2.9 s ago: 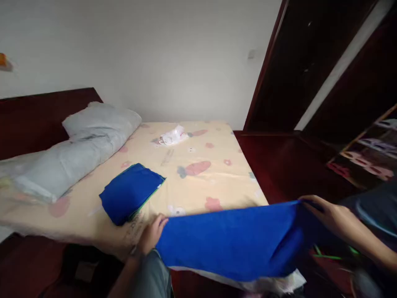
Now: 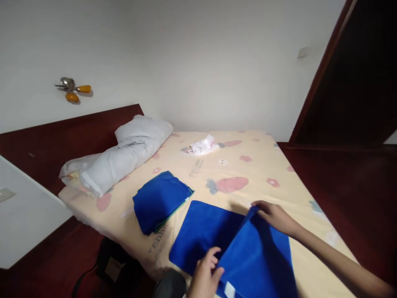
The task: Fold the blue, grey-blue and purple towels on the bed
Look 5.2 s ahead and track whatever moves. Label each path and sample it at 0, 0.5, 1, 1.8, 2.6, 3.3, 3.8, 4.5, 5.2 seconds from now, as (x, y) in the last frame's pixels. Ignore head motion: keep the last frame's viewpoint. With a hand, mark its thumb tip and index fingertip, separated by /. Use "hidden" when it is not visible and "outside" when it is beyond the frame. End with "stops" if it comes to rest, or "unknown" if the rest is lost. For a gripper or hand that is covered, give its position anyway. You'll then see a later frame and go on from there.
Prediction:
blue towel: (242, 252) (211, 240) (213, 244) (282, 278) (264, 251) (260, 252) (265, 257) (263, 255) (262, 254)
left hand: (222, 266)/(220, 247) (175, 252)/(175, 253) (173, 245)/(172, 247) (222, 189)/(223, 187) (223, 222)/(222, 225) (216, 263)/(217, 261) (227, 282)/(233, 275) (231, 297)/(237, 284) outside/(253, 282)
right hand: (257, 209)/(250, 205) (193, 201)/(193, 202) (217, 192)/(219, 192) (336, 218)/(333, 214) (301, 244)/(298, 242) outside outside outside outside/(243, 283)

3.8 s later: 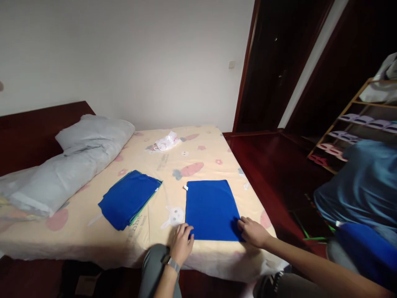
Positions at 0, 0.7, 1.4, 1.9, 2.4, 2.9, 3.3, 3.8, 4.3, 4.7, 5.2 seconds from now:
left hand: (190, 235)/(194, 229) (194, 244)/(198, 235) (205, 248)/(207, 229) (196, 246)/(195, 231) (189, 239)/(193, 233) (189, 238)/(194, 239) (187, 248)/(194, 245) (186, 234)/(186, 232) (186, 233)/(186, 232) (184, 230)/(185, 230) (193, 236)/(197, 230)
right hand: (244, 236)/(239, 233) (228, 244)/(219, 233) (210, 256)/(201, 233) (225, 253)/(220, 233) (242, 245)/(235, 231) (241, 241)/(230, 232) (243, 249)/(234, 244) (241, 232)/(241, 237) (241, 231)/(240, 233) (244, 230)/(244, 233) (239, 232)/(240, 224)

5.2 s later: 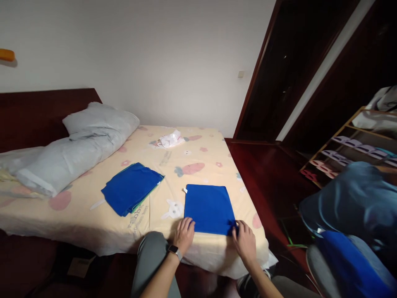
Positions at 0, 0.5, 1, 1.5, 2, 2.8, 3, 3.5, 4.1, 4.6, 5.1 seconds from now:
left hand: (192, 227)/(196, 222) (199, 236)/(200, 221) (193, 234)/(193, 221) (184, 232)/(187, 223) (184, 231)/(194, 222) (182, 222)/(184, 216) (182, 222)/(183, 220) (181, 223)/(183, 221) (181, 223)/(184, 220) (207, 242)/(211, 227) (194, 232)/(193, 219)
right hand: (233, 227)/(234, 221) (219, 238)/(219, 223) (228, 237)/(228, 223) (234, 238)/(230, 225) (236, 235)/(230, 225) (238, 229)/(235, 227) (235, 230)/(234, 226) (236, 230)/(236, 227) (236, 229)/(238, 226) (216, 239)/(214, 224) (229, 235)/(229, 223)

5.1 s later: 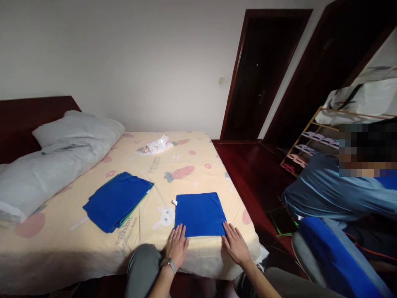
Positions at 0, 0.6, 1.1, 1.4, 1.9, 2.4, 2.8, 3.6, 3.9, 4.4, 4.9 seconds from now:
left hand: (188, 238)/(186, 226) (200, 238)/(200, 224) (202, 235)/(199, 220) (206, 239)/(204, 225) (205, 239)/(204, 223) (206, 241)/(204, 225) (206, 242)/(205, 225) (185, 245)/(189, 230) (178, 239)/(186, 228) (180, 227)/(182, 223) (180, 222)/(179, 220)
right hand: (223, 237)/(222, 224) (208, 233)/(206, 221) (211, 218)/(211, 206) (199, 221)/(193, 211) (210, 200)/(208, 192) (181, 214)/(175, 205) (175, 204)/(170, 197) (237, 219)/(231, 219) (229, 231)/(221, 223) (228, 225)/(223, 222) (226, 223)/(224, 221)

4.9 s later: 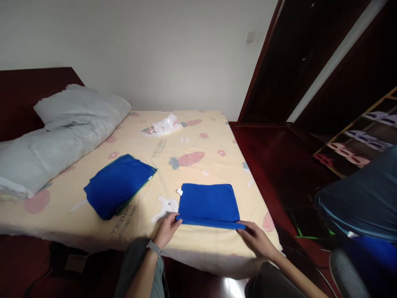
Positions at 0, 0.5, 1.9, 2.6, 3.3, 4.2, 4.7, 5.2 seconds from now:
left hand: (181, 218)/(181, 215) (180, 217)/(180, 212) (181, 210)/(177, 213) (210, 237)/(213, 219) (182, 228)/(194, 214) (180, 209)/(182, 206) (180, 209)/(180, 215) (181, 205)/(179, 212)
right hand: (239, 228)/(236, 222) (240, 223)/(239, 222) (237, 215)/(244, 222) (228, 238)/(219, 220) (238, 231)/(231, 218) (242, 216)/(240, 213) (239, 213)/(238, 212) (239, 209)/(238, 212)

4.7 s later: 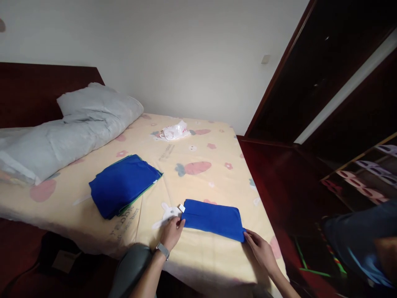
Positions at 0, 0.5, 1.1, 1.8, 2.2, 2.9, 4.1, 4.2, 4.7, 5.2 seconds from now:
blue towel: (212, 219) (213, 219) (214, 222) (211, 220) (212, 220) (212, 212) (210, 208) (209, 208) (208, 213) (209, 209)
left hand: (184, 219)/(182, 225) (185, 215)/(182, 222) (183, 215)/(181, 218) (206, 236)/(211, 221) (187, 231)/(197, 216) (188, 203)/(187, 201) (183, 212)/(190, 199) (184, 212)/(190, 199) (176, 202)/(179, 201) (184, 199)/(183, 204)
right hand: (246, 233)/(243, 231) (245, 228)/(243, 231) (244, 230)/(245, 235) (229, 243)/(223, 226) (239, 239)/(233, 225) (236, 214)/(236, 211) (236, 216)/(228, 206) (236, 215)/(228, 206) unknown

